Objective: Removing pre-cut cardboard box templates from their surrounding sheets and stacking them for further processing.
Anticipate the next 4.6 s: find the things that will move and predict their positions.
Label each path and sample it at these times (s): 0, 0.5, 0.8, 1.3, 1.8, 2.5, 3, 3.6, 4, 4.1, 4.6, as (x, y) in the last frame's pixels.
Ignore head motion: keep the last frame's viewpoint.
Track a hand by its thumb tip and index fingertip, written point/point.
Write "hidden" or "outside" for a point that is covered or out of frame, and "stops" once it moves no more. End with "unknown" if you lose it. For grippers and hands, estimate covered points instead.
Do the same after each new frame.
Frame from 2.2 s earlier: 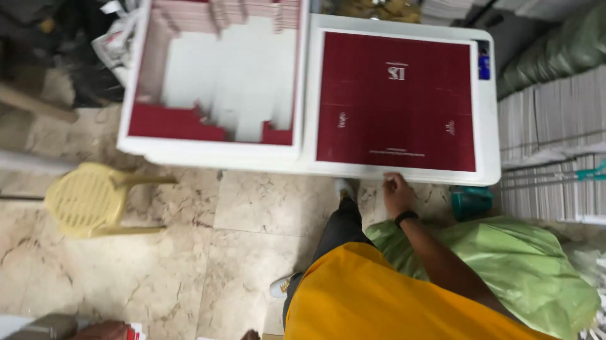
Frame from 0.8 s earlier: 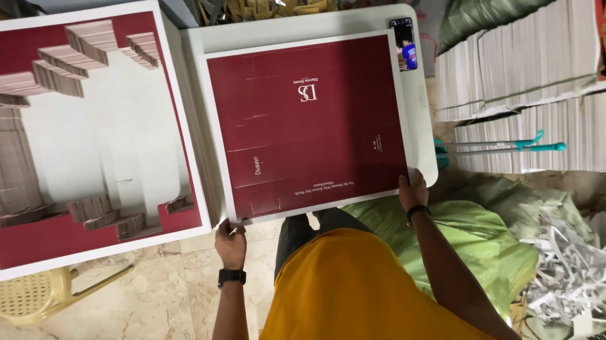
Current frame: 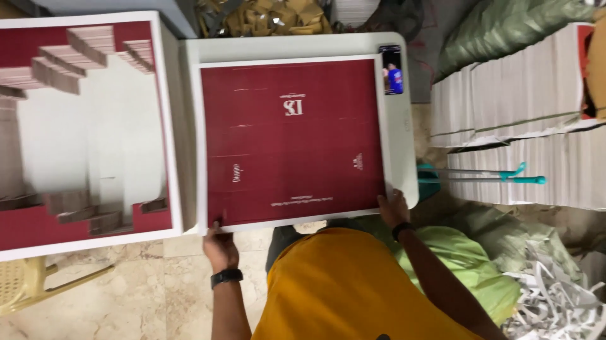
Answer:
bunch of maroon die-cut cardboard sheets: (293, 140) (290, 140) (294, 136) (299, 138) (298, 135) (300, 135) (296, 145) (300, 141) (297, 141) (294, 140) (304, 146)
left hand: (220, 222)/(208, 216) (222, 220)/(220, 218) (223, 222)/(221, 221) (222, 226)/(222, 225) (238, 230)/(235, 230) (298, 213)/(303, 218) (302, 223)/(310, 231) (310, 213)/(314, 225) (317, 215)/(320, 224) (314, 213)/(317, 222) (314, 218)/(317, 227)
right hand: (378, 194)/(394, 190) (376, 193)/(387, 189) (374, 194)/(385, 192) (386, 178)/(390, 183) (382, 184)/(381, 183) (387, 180)/(379, 180) (387, 179)/(402, 161) (321, 213)/(299, 174) (319, 210)/(296, 172) (318, 211)/(296, 172) (369, 201)/(362, 180)

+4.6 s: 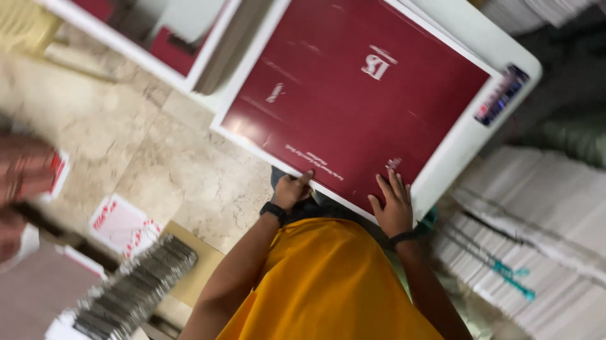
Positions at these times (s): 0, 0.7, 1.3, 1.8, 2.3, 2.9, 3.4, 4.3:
bunch of maroon die-cut cardboard sheets: (355, 102) (341, 87) (349, 98) (350, 98) (347, 92) (342, 90) (343, 93) (349, 96)
left hand: (312, 173)/(307, 183) (362, 203)/(402, 177) (353, 194)/(403, 179) (363, 203)/(390, 162) (356, 210)/(386, 163) (355, 194)/(391, 163) (348, 202)/(389, 163) (392, 155)/(403, 106)
right hand: (370, 196)/(379, 174) (371, 224)/(366, 223) (376, 222)/(363, 223) (376, 205)/(366, 210) (370, 204)/(361, 218) (369, 207)/(362, 219) (381, 208)/(378, 212) (422, 156)/(411, 158)

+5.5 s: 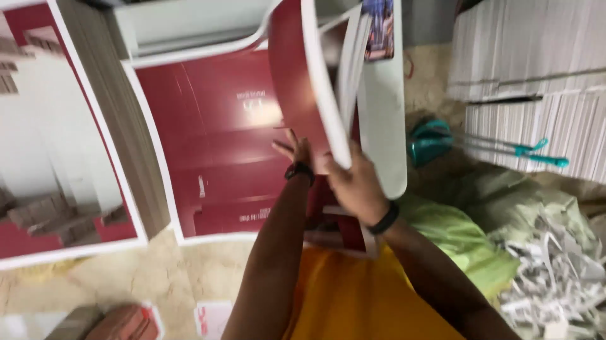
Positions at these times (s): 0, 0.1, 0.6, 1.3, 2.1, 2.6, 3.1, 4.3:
bunch of maroon die-cut cardboard sheets: (254, 146) (260, 153) (257, 139) (249, 156) (253, 153) (256, 158) (272, 156) (272, 154)
left hand: (316, 146)/(312, 140) (328, 146)/(311, 124) (310, 95)/(258, 65) (287, 88)/(255, 74) (186, 117)/(163, 108) (166, 102)/(148, 105) (182, 110)/(163, 106) (180, 103)/(165, 105)
right hand: (326, 163)/(334, 154) (347, 145)/(350, 143) (332, 152)/(347, 145) (312, 173)/(325, 158) (320, 191)/(338, 178) (331, 218)/(345, 217) (363, 180)/(367, 184) (364, 154)/(384, 152)

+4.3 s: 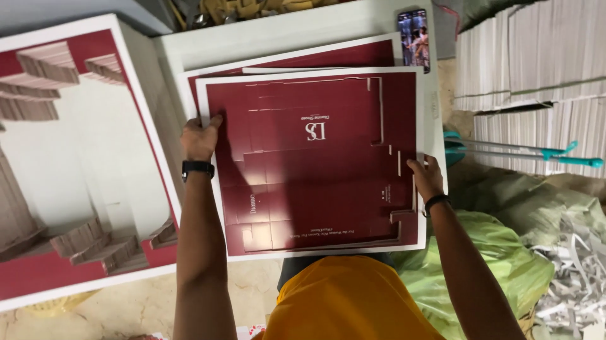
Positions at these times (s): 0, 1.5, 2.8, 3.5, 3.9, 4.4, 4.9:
left hand: (220, 116)/(201, 119) (225, 112)/(218, 118) (230, 116)/(219, 134) (225, 171)/(213, 169) (234, 173)/(223, 173) (244, 179)/(231, 190) (249, 196)/(236, 208)
right hand: (407, 158)/(423, 155) (246, 120)/(257, 134) (245, 110)/(257, 129) (259, 119)/(265, 134) (236, 188)/(249, 195) (243, 186)/(250, 192) (243, 183)/(252, 189)

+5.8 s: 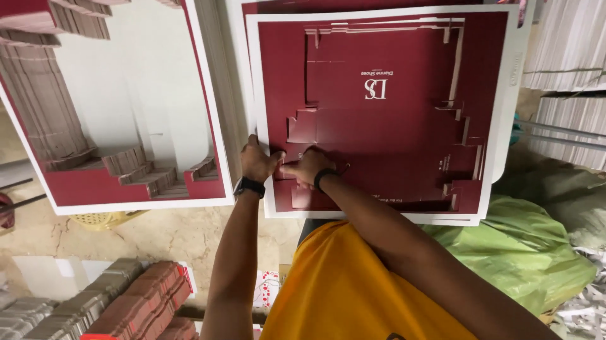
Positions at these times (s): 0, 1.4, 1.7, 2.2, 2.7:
left hand: (283, 156)/(261, 144) (282, 167)/(263, 154) (289, 167)/(260, 162) (297, 201)/(269, 191) (287, 194)/(272, 199)
right hand: (279, 173)/(298, 184) (281, 164)/(290, 178) (292, 169)/(299, 178) (305, 204)/(318, 212) (301, 204)/(317, 208)

